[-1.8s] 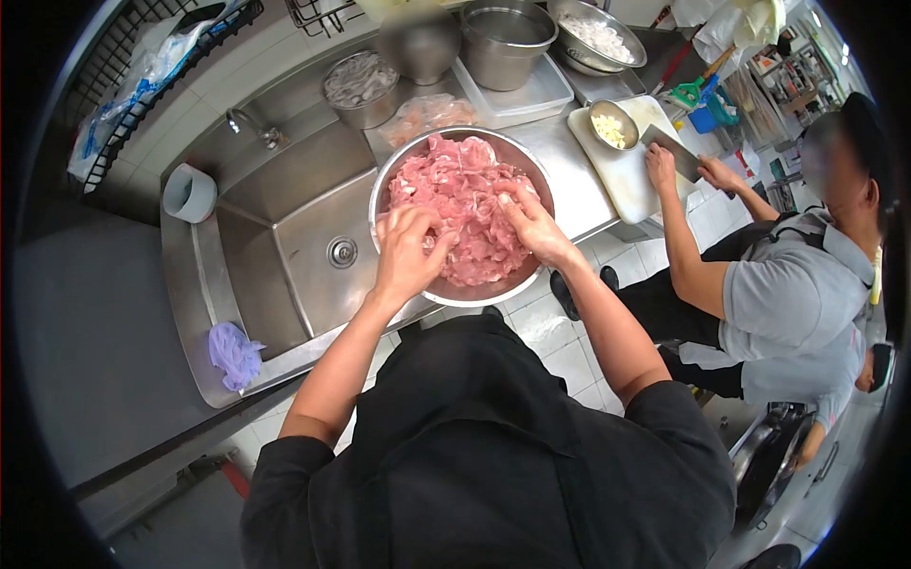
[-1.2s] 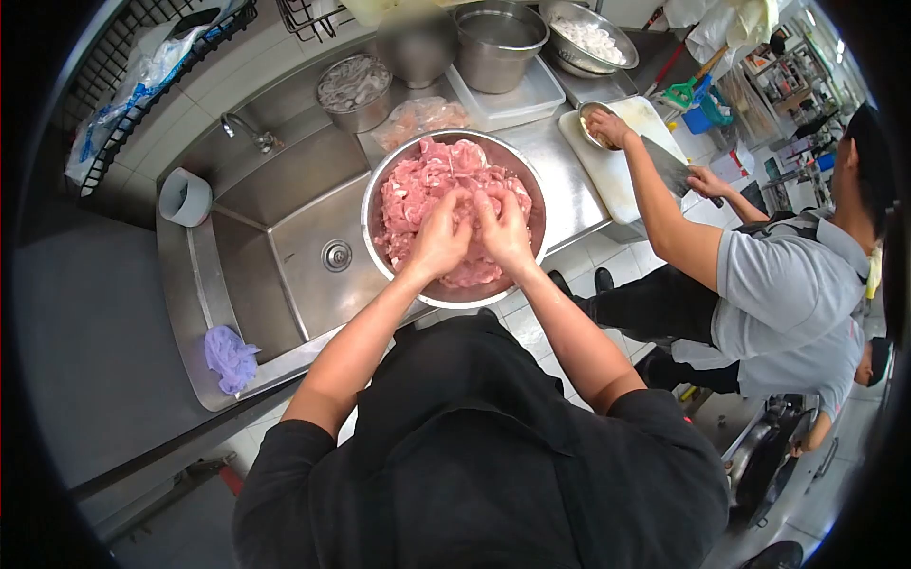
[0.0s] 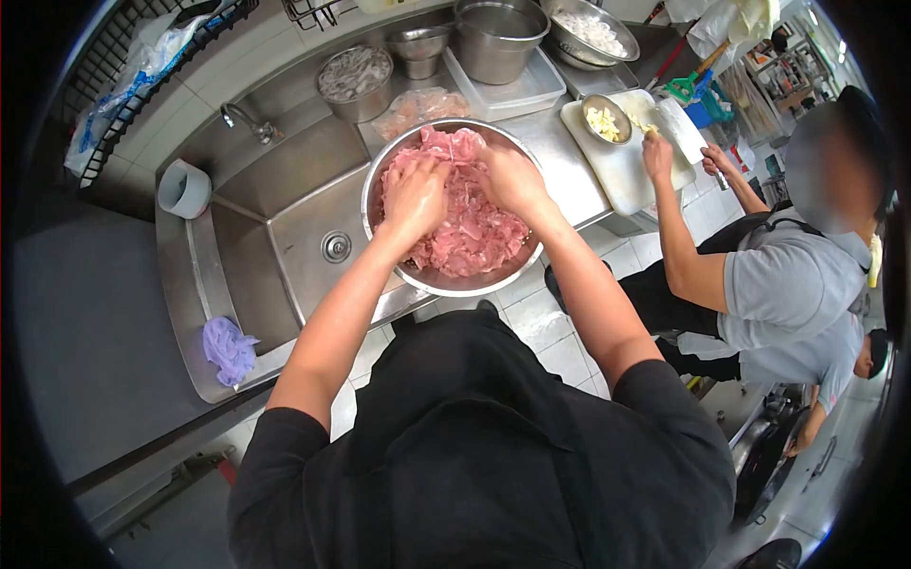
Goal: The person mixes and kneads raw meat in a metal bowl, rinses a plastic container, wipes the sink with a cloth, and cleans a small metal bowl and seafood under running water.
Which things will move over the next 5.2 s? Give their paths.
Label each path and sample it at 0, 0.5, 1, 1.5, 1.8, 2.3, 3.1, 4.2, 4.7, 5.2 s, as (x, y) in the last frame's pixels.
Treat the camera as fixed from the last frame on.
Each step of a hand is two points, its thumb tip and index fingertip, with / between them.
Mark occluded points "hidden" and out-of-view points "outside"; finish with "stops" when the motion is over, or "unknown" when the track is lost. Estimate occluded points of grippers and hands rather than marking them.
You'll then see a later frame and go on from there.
left hand: (440, 190)/(445, 169) (447, 169)/(441, 124) (459, 192)/(455, 145) (454, 186)/(444, 149) (444, 169)/(434, 162) (425, 176)/(428, 154) (442, 241)/(447, 216) (442, 225)/(438, 219) (442, 238)/(437, 237) (446, 226)/(440, 217)
right hand: (487, 180)/(479, 160) (458, 168)/(452, 132) (470, 178)/(467, 156) (459, 174)/(465, 153) (470, 154)/(483, 133) (467, 206)/(460, 181) (502, 229)/(487, 221) (477, 241)/(483, 237) (468, 224)/(468, 220) (470, 230)/(465, 227)

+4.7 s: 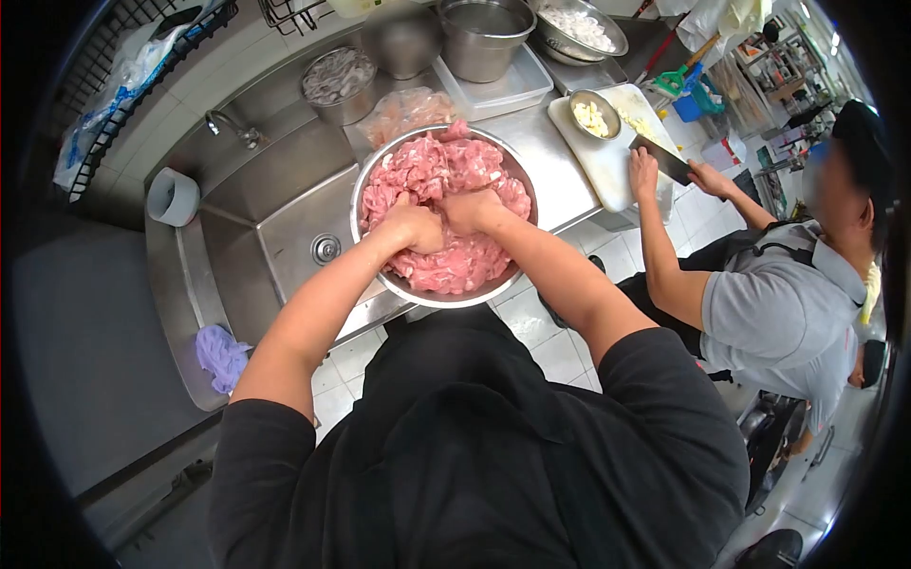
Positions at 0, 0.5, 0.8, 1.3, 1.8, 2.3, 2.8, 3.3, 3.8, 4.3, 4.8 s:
clear plastic meat bag: (407, 114) (407, 114) (407, 114) (407, 114) (407, 114) (407, 114) (397, 118) (421, 137) (350, 157) (279, 167) (376, 96)
left hand: (428, 241)/(423, 239) (432, 229)/(426, 219) (432, 244)/(425, 235) (431, 233)/(431, 230) (434, 230)/(427, 226) (443, 248)/(426, 245) (356, 165)/(360, 171) (325, 212)/(331, 214) (295, 141)/(318, 135) (248, 153)/(267, 140) (414, 81)/(420, 64)
right hand: (455, 225)/(455, 221) (457, 231)/(452, 228) (448, 229)/(439, 215) (455, 232)/(452, 229) (455, 230)/(447, 226) (454, 223)/(433, 208) (416, 113)/(402, 92) (388, 124)/(376, 112) (305, 153)/(291, 129) (273, 195)/(263, 147) (548, 330)/(550, 321)

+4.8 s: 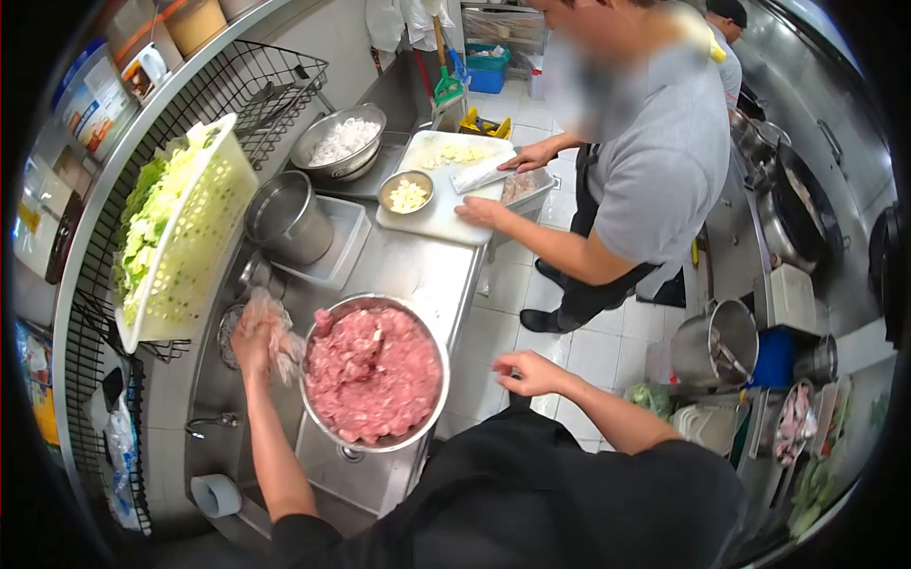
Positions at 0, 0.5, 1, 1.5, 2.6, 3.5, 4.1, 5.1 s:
clear plastic meat bag: (270, 333) (337, 142) (462, 73) hidden hidden hidden hidden hidden
metal swivel faucet: (212, 422) (212, 422) hidden hidden (214, 415) (231, 415) (218, 424) (211, 430)
left hand: (268, 320)/(262, 304) (354, 104)/(346, 100) (468, 47)/(457, 42) (481, 90)/(477, 84) (233, 411)/(240, 411) (249, 421)/(256, 416) (226, 403)/(232, 406) (334, 449)/(378, 436)
right hand: (504, 382)/(501, 373) (635, 387)/(634, 387) (634, 363)/(633, 365) (634, 357)/(630, 362) (371, 478)/(375, 477) (245, 433)/(249, 429) (222, 360)/(238, 343) (266, 456)/(267, 449)

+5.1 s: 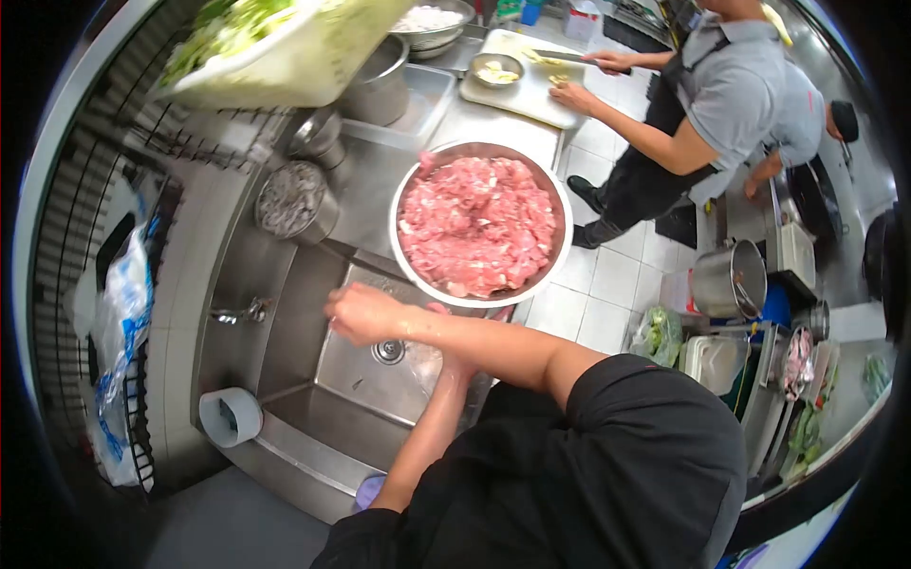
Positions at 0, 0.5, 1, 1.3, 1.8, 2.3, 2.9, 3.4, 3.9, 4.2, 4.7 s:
large metal bowl: (481, 225) (487, 197) (467, 159) (473, 165) (470, 157) (478, 145) stops
raw meat slices: (477, 226) (485, 194) (465, 150) (471, 157) (470, 158) (478, 143) stops
left hand: (446, 305)/(487, 294) (472, 243)/(472, 237) (454, 186)/(467, 201) (468, 191)/(465, 202) (458, 197)/(460, 201) (408, 339)/(400, 345) (447, 350)/(437, 349) (442, 328)/(440, 334) (429, 357)/(428, 368) (453, 353)/(453, 368) (456, 365)/(456, 370)
right hand: (340, 329)/(340, 320) (577, 305)/(565, 302) (620, 342)/(618, 344) (616, 362)/(615, 365) (617, 307)/(619, 309) (606, 294)/(607, 294) (649, 339)/(646, 340) (603, 470)/(602, 467) (634, 440)/(632, 441) (621, 448)/(619, 451) (625, 441)/(624, 445)

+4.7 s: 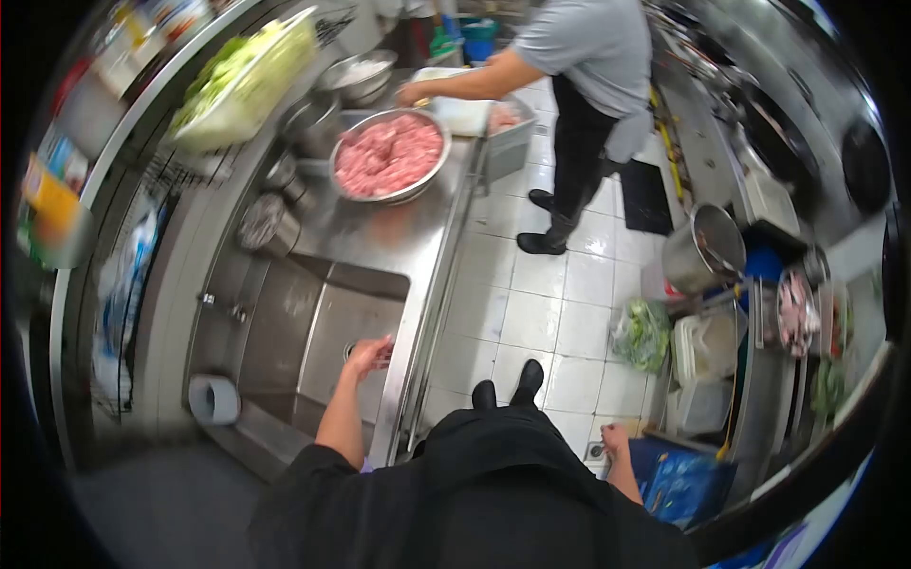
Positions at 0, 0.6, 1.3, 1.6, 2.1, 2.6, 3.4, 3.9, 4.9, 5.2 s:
metal swivel faucet: (222, 306) (222, 306) (222, 306) (222, 306) (222, 306) (222, 306) (222, 306) (222, 306) (216, 293) (212, 266)
left hand: (387, 338)/(393, 348) (397, 344)/(394, 346) (397, 343)/(394, 344) (397, 342)/(394, 343) (397, 343)/(394, 343) (397, 344)/(395, 346) (245, 295)/(249, 294) (266, 310)/(268, 301) (203, 294)/(199, 284) (210, 256)/(204, 254)
right hand: (600, 427)/(602, 432) (604, 409)/(605, 413) (601, 423)/(600, 429) (599, 419)/(600, 425) (602, 413)/(602, 420) (605, 397)/(610, 401) (379, 284)/(384, 284) (248, 307)/(248, 309) (269, 229)/(275, 239) (269, 230)/(274, 238)

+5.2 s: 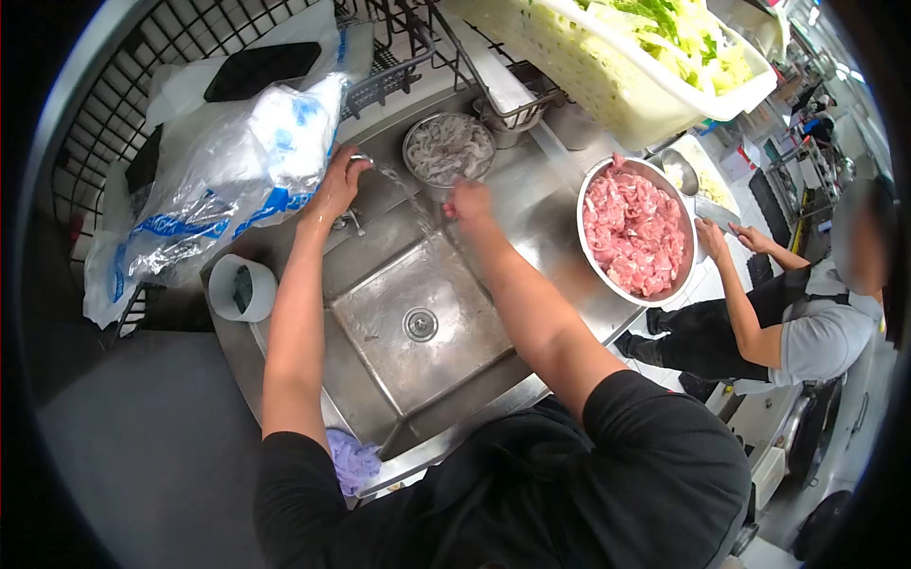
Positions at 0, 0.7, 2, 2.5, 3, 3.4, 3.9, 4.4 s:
metal swivel faucet: (353, 165) (345, 151) (334, 158) (334, 178) (328, 218) stops
left hand: (364, 162)/(355, 151) (378, 177)/(358, 173) (366, 191)/(363, 208) (308, 185)/(330, 178) (318, 337)/(319, 336) (373, 457)/(347, 449) (369, 453)/(343, 446) (360, 447)/(338, 442)
right hand: (456, 175)/(452, 188) (449, 182)/(445, 199) (466, 169)/(457, 173) (469, 321)/(474, 323) (482, 357)/(479, 338) (582, 342)/(590, 318) (524, 327)/(526, 295) (510, 215)/(520, 195)

